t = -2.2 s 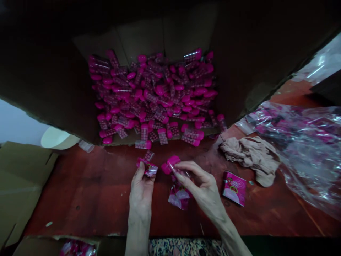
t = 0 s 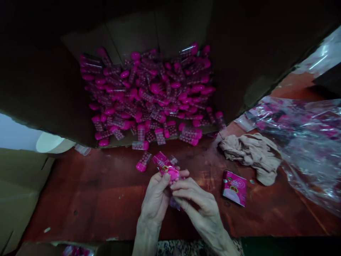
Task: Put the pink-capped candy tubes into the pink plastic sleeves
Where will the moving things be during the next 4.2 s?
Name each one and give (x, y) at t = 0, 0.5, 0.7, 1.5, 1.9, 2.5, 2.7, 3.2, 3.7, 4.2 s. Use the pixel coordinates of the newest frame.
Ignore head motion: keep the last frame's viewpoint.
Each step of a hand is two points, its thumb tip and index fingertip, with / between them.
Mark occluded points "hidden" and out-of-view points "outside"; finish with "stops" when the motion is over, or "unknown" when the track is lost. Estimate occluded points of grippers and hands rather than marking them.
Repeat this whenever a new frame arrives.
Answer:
pink-capped candy tube: (176, 180) (180, 186) (180, 185) (187, 193) (183, 190) (182, 182) (184, 181) (183, 179) (158, 172) (167, 180)
pink plastic sleeve: (165, 165) (171, 167) (169, 167) (180, 169) (172, 169) (176, 170) (180, 172) (179, 172) (152, 167) (164, 174)
left hand: (170, 171)/(178, 169) (171, 170)/(176, 172) (174, 175)/(177, 176) (180, 182)/(189, 186) (169, 180)/(176, 180) (178, 181)/(183, 184) (180, 183)/(185, 187) (181, 181)/(188, 186) (159, 175)/(167, 179) (167, 181)/(174, 185)
right hand: (177, 196)/(172, 197) (179, 192)/(180, 177) (181, 191)/(184, 169) (184, 212)/(196, 174) (190, 214)/(190, 172) (183, 194)/(189, 173) (188, 194)/(194, 175) (187, 194)/(187, 176) (246, 151)/(242, 145) (188, 190)/(186, 166)

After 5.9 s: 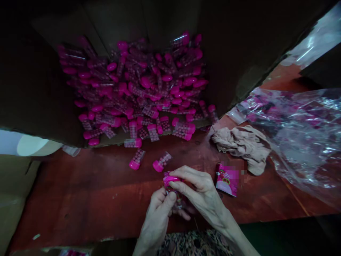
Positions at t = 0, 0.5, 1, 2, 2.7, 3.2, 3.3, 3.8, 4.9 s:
pink-capped candy tube: (174, 191) (116, 211) hidden hidden hidden hidden hidden hidden hidden
pink plastic sleeve: (173, 186) (113, 210) hidden hidden hidden hidden hidden hidden hidden
pink-capped candy tube: (162, 162) (162, 162) (162, 162) (162, 162) (162, 162) (162, 162) (162, 162) (162, 162) (154, 176)
pink plastic sleeve: hidden hidden hidden (164, 196) (159, 185) (156, 186) (156, 187) (139, 189) (133, 163)
left hand: (175, 191)/(182, 190) (110, 217)/(119, 210) (66, 231)/(79, 224) (168, 196)/(166, 192) (156, 183)/(157, 180) (154, 185)/(154, 181) (153, 185)/(154, 182) (135, 183)/(136, 183) (129, 160)/(133, 161)
right hand: (172, 182)/(167, 181) (226, 148)/(231, 135) (183, 178)/(185, 174) (172, 199)/(171, 205) (174, 187)/(169, 188) (168, 186)/(164, 193) (167, 186)/(163, 194) (159, 180)/(156, 174) (151, 178)/(158, 176)

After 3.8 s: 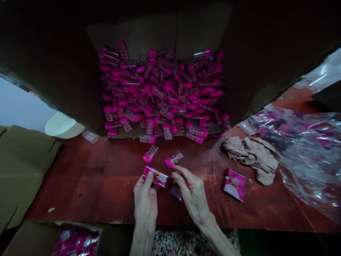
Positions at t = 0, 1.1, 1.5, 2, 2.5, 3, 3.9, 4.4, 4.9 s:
pink-capped candy tube: (174, 159) (170, 168) (180, 175) (198, 177) (194, 182) (193, 181) (194, 184) (190, 183) (187, 186)
pink plastic sleeve: (156, 177) (152, 154) (167, 158) (192, 159) (189, 162) (189, 165) (189, 172) (185, 174) (183, 176)
left hand: (152, 171)/(152, 172) (149, 150)/(151, 152) (172, 161)/(172, 160) (198, 168)/(199, 166) (192, 170)/(194, 170) (191, 174)/(197, 175) (186, 170)/(195, 169) (181, 174)/(189, 168) (177, 174)/(190, 175)
right hand: (175, 172)/(171, 167) (168, 168)/(173, 169) (180, 179)/(183, 179) (199, 181)/(199, 179) (192, 191)/(199, 165) (195, 189)/(194, 169) (196, 194)/(203, 176) (194, 195)/(198, 177) (188, 199)/(194, 178)

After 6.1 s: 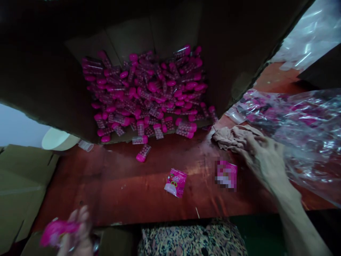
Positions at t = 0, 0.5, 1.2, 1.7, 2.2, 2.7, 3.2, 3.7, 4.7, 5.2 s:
pink plastic sleeve: hidden hidden hidden hidden hidden (185, 173) (177, 176) (183, 176) (164, 175) (154, 176)
small stack of pink sleeves: (175, 183) (175, 183) (175, 183) (174, 182) (173, 181) (171, 182) (172, 186) (171, 183) (151, 192) (151, 192)
beige cloth rag: (241, 139) (249, 146) (265, 140) stops
right hand: (237, 144)/(244, 133) (259, 149)/(256, 144) (281, 134)/(290, 132) (175, 182)/(174, 180) (178, 181)/(175, 172) (188, 173)/(184, 173) (182, 176)/(177, 173) (188, 175)/(182, 171) (167, 178)/(169, 171) (162, 178)/(160, 177)

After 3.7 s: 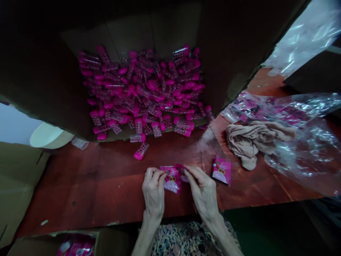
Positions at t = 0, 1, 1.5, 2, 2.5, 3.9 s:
pink-capped candy tube: (141, 151) (141, 151) (141, 151) (141, 151) (148, 158) (161, 171)
pink plastic sleeve: (181, 173) (163, 171) (153, 172) (127, 175) (123, 172) (139, 166)
small stack of pink sleeves: (170, 179) (152, 187) stops
left hand: (162, 173)/(166, 174) (155, 167)/(155, 169) (145, 170)/(147, 167) (128, 171)/(129, 172) (123, 169)/(119, 171) (137, 162)/(138, 163)
right hand: (187, 172)/(180, 168) (166, 175)/(167, 167) (162, 174)/(159, 174) (147, 160)/(142, 157) (145, 158)/(146, 158) (153, 171)/(158, 166)

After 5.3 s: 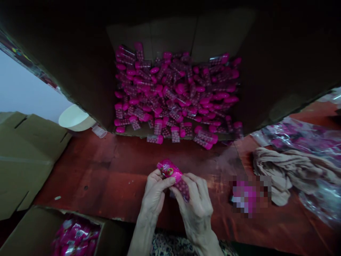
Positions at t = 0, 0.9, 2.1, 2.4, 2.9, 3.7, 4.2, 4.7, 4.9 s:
pink-capped candy tube: (181, 185) (177, 181) (180, 181) (182, 185) (160, 182) hidden hidden hidden hidden
pink plastic sleeve: (168, 170) (164, 167) (170, 172) (176, 178) (155, 179) hidden hidden hidden hidden
small stack of pink sleeves: hidden (187, 182) (187, 182) (186, 184) (185, 188) (185, 193) (187, 190) (187, 189) (187, 184)
pink plastic sleeve: hidden hidden hidden hidden hidden hidden hidden (172, 185) (165, 181)
left hand: (177, 177)/(172, 170) (168, 173)/(167, 168) (178, 180)/(179, 180) (184, 189)/(186, 186) (167, 189)/(168, 184) (165, 189)/(166, 186) (182, 184)/(180, 181) (176, 182)/(175, 180) (163, 176)/(162, 176)
right hand: (177, 184)/(180, 177) (180, 187)/(179, 181) (178, 186)/(181, 171) (177, 193)/(177, 176) (186, 193)/(186, 172) (193, 190)/(186, 185) (183, 191)/(181, 197) (184, 190)/(175, 187) (179, 185)/(173, 181)

